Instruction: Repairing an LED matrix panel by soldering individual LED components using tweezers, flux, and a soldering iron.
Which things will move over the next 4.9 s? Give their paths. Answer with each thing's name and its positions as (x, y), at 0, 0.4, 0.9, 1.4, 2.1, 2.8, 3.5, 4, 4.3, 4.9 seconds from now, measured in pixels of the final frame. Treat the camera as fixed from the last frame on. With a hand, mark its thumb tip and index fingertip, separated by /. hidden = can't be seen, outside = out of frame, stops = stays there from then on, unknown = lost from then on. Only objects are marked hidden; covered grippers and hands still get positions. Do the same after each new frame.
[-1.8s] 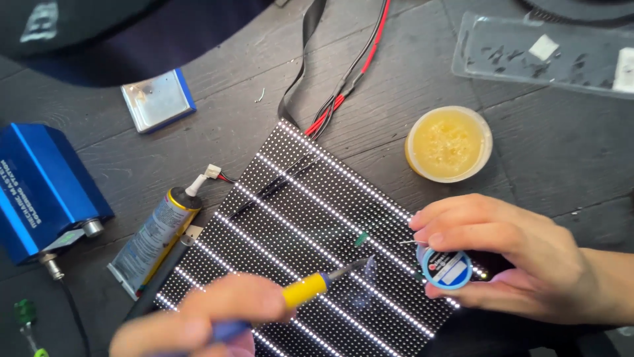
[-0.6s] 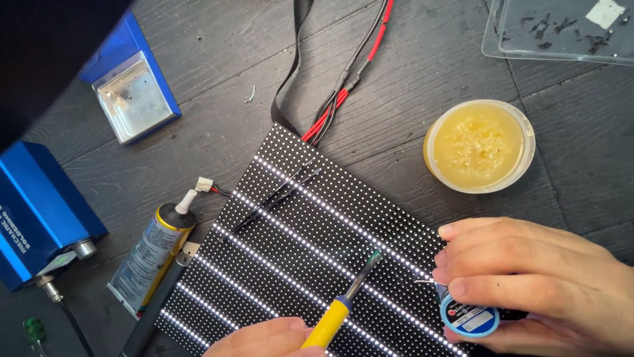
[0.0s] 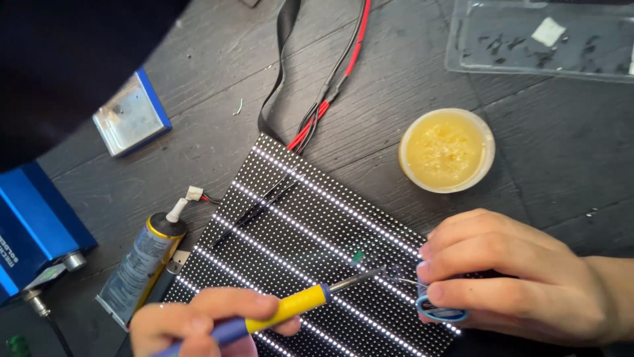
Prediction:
yellow and blue soldering iron: (282, 309) (285, 308) (286, 307) (290, 308) (291, 318) (313, 320) (315, 329) stops
blue spool of solder wire: (440, 305) (449, 314) (447, 312) (447, 311) (451, 292) stops
left hand: (197, 333)/(205, 333) (210, 307)/(213, 309) (211, 306)/(219, 309) (210, 310)/(219, 311) outside/(256, 324) outside/(303, 346) outside/(311, 345) outside/(311, 348) outside/(314, 350) outside/(305, 349)
right hand: (457, 316)/(436, 293) (470, 320)/(441, 302) (465, 316)/(437, 299) (459, 316)/(440, 297) (440, 321)/(444, 276) (429, 317)/(438, 259) (425, 320)/(438, 264) stops

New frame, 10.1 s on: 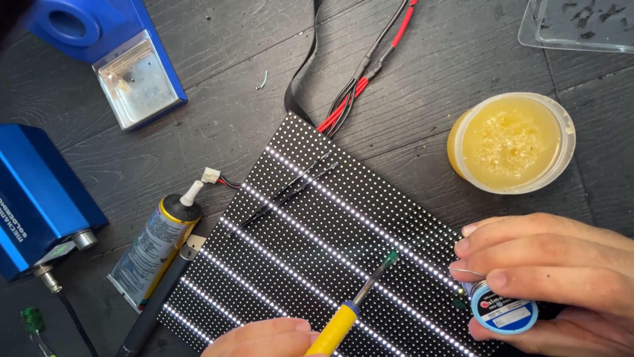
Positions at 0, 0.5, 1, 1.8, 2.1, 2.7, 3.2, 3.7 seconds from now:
yellow and blue soldering iron: (334, 330) (338, 327) (338, 327) (333, 328) (334, 330) (322, 346) outside outside
blue spool of solder wire: (502, 306) (503, 306) (502, 306) (501, 307) (503, 306) outside outside outside
left hand: outside/(320, 345) outside/(335, 348) outside/(335, 347) outside/(322, 342) outside/(327, 352) outside outside outside

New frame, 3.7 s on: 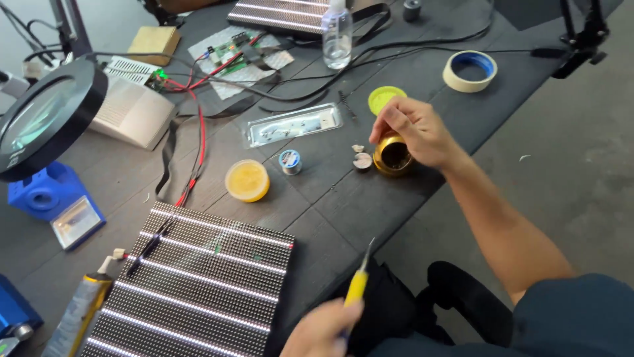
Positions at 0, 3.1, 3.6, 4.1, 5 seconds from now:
yellow and blue soldering iron: (353, 296) (44, 214) (45, 206) (37, 199) (48, 199)
LED matrix panel: (188, 297) (188, 297) (188, 297) (188, 297) (221, 297)
black curved tweezers: (149, 248) (149, 248) (149, 248) (149, 248) (166, 251)
left hand: (335, 341)/(356, 305) (1, 243)/outside (10, 234)/outside outside (147, 264)/(133, 272)

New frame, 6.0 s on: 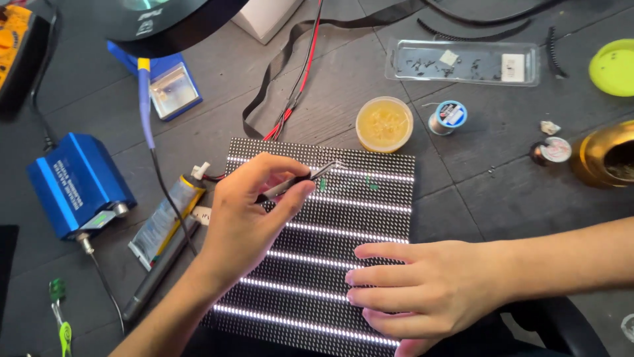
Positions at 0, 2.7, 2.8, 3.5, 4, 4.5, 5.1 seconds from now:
black curved tweezers: (295, 182) (293, 194) (293, 194) (308, 186) (307, 177) (287, 187) (282, 181)
round tub of yellow flux: (384, 125) (384, 125) (384, 125) (384, 125) (384, 125) (384, 125) (390, 146)
left hand: (309, 187)/(306, 178) (302, 168)/(299, 168) (302, 169)/(299, 168) (307, 167)/(304, 161) (287, 179)/(292, 170) (270, 193)/(285, 193) (295, 213)/(297, 189)
right hand: outside/(373, 317) (389, 237)/(361, 245) (389, 237)/(361, 245) (389, 239)/(355, 244) (366, 285)/(352, 279) (392, 159)/(395, 89) (390, 191)/(389, 118)

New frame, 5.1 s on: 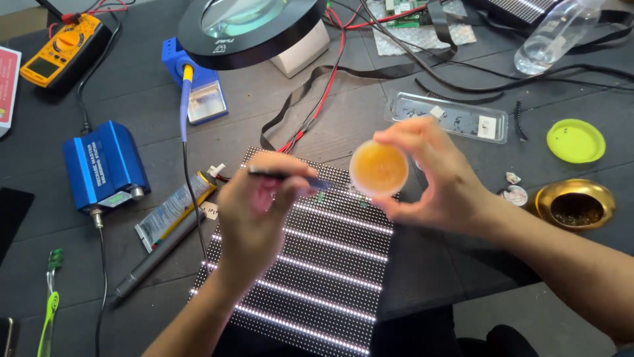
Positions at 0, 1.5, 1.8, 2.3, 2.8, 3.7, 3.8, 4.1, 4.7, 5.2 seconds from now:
black curved tweezers: (289, 178) (325, 201) (325, 199) (311, 201) (315, 206) (314, 184) (317, 184) (321, 185) (353, 189) (352, 196)
round tub of yellow flux: (379, 170) (370, 201) (370, 201) (370, 190) (373, 148) (379, 136) stops
left hand: (303, 187)/(306, 174) (331, 204)/(332, 195) (331, 204)/(332, 196) (322, 202)/(319, 193) (322, 209)/(320, 201) (326, 185)/(316, 180) (327, 187)/(320, 179) (331, 189)/(324, 180) (348, 202)/(353, 198) (352, 208)/(352, 195)
right hand: (374, 198)/(379, 138) (355, 228)/(364, 161) (356, 228)/(364, 161) (357, 212)/(366, 151) (370, 169)/(374, 121) (383, 204)/(383, 149) (382, 219)/(384, 148) (382, 234)/(379, 150) (378, 233)/(370, 170) (377, 227)/(371, 168)

